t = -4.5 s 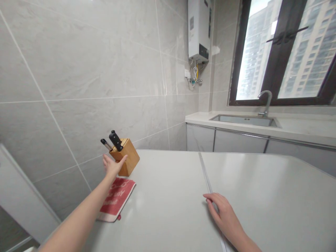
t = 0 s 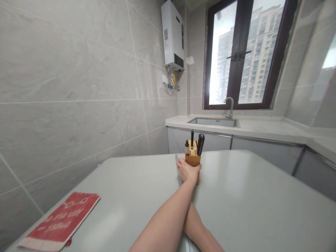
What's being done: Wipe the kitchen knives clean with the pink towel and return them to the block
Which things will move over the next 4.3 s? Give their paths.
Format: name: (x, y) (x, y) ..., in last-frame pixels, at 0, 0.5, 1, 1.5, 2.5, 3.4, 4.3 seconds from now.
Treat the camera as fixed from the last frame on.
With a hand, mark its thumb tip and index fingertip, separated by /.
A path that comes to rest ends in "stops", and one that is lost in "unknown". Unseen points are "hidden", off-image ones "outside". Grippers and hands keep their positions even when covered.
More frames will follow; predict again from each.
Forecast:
pink towel: (64, 219) (64, 219) (63, 219) (62, 219) (157, 217) (155, 211) (158, 209)
left hand: (201, 165)/(186, 160) (181, 166)/(175, 158) unknown
right hand: (177, 208)/(172, 209) (176, 205)/(170, 204) (172, 205)/(167, 204) (171, 205)/(166, 203) (180, 189)/(165, 196) (175, 197)/(173, 187) (176, 197)/(170, 192)

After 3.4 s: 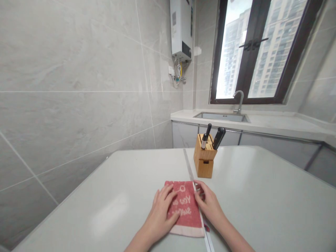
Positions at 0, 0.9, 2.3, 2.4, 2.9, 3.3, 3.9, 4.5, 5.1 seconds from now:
left hand: (177, 213)/(179, 193) (177, 211)/(178, 192) (172, 203)/(174, 187) (173, 205)/(177, 193) (175, 210)/(181, 198) (180, 214)/(186, 206) (180, 214)/(186, 206) (179, 215)/(184, 206) (174, 218)/(180, 210)
right hand: (197, 192)/(193, 182) (197, 192)/(189, 187) (194, 194)/(190, 195) (193, 195)/(189, 196) (192, 197)/(188, 198) (192, 197)/(188, 199) (191, 197)/(188, 199) (197, 189)/(192, 180) (200, 144)/(198, 145)

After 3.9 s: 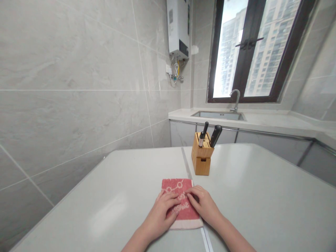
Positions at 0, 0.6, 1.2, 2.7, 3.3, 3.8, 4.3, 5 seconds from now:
knife with silver and black handle: (201, 142) (201, 142) (198, 140) (176, 180) (173, 183) (177, 179) (174, 177) (174, 177)
left hand: (177, 211)/(184, 203) (176, 212)/(181, 203) (172, 214)/(178, 207) (163, 195)/(169, 195) (176, 206)/(176, 194) (172, 198)/(177, 192) (169, 194)/(173, 189) (169, 194)/(173, 189)
right hand: (189, 194)/(185, 196) (194, 186)/(190, 177) (197, 142)/(195, 143) (174, 192)/(169, 191) (171, 197)/(169, 195) (174, 194)/(169, 190) (187, 191)/(186, 178) (187, 190)/(182, 182)

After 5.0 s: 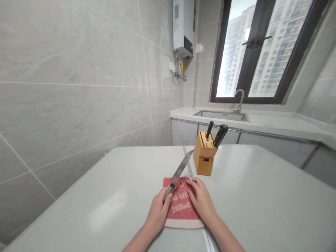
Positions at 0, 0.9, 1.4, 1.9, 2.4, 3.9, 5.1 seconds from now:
knife with silver and black handle: (177, 176) (180, 179) (183, 185) (183, 184) (184, 184) (191, 186) (182, 189)
left hand: (173, 194)/(176, 188) (173, 195)/(177, 191) (175, 198)/(179, 197) (176, 199)/(179, 196) (175, 199)/(178, 200) (176, 201)/(175, 204) (165, 189)/(166, 193)
right hand: (191, 189)/(186, 181) (189, 187)/(187, 186) (194, 184)/(187, 182) (186, 190)/(182, 180) (184, 189)/(181, 180) (182, 192)/(180, 187) (192, 183)/(185, 181)

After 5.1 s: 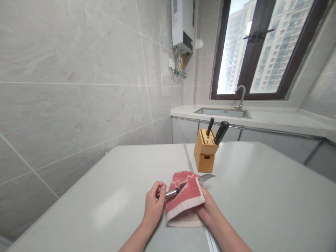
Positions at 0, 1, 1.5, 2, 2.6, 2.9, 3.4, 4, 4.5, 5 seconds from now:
knife with silver and black handle: (183, 187) (173, 184) (170, 184) (168, 184) (164, 182) (161, 175) (163, 175) (177, 181) (185, 183) (189, 184)
left hand: (165, 187)/(167, 191) (150, 180)/(150, 181) (148, 181)/(148, 180) (145, 181)/(146, 180) (142, 182)/(141, 183) (141, 182)/(140, 183) (142, 182)/(142, 182) (153, 180)/(157, 182) (165, 183)/(167, 192) (170, 188)/(172, 197)

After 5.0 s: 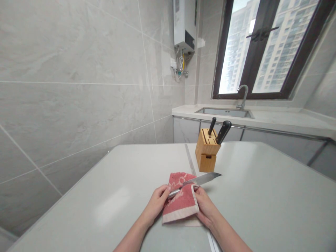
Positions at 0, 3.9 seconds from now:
pink towel: (181, 200) (193, 204)
knife with silver and black handle: (191, 183) (207, 179)
left hand: (172, 187)/(173, 196) (178, 195)/(191, 216)

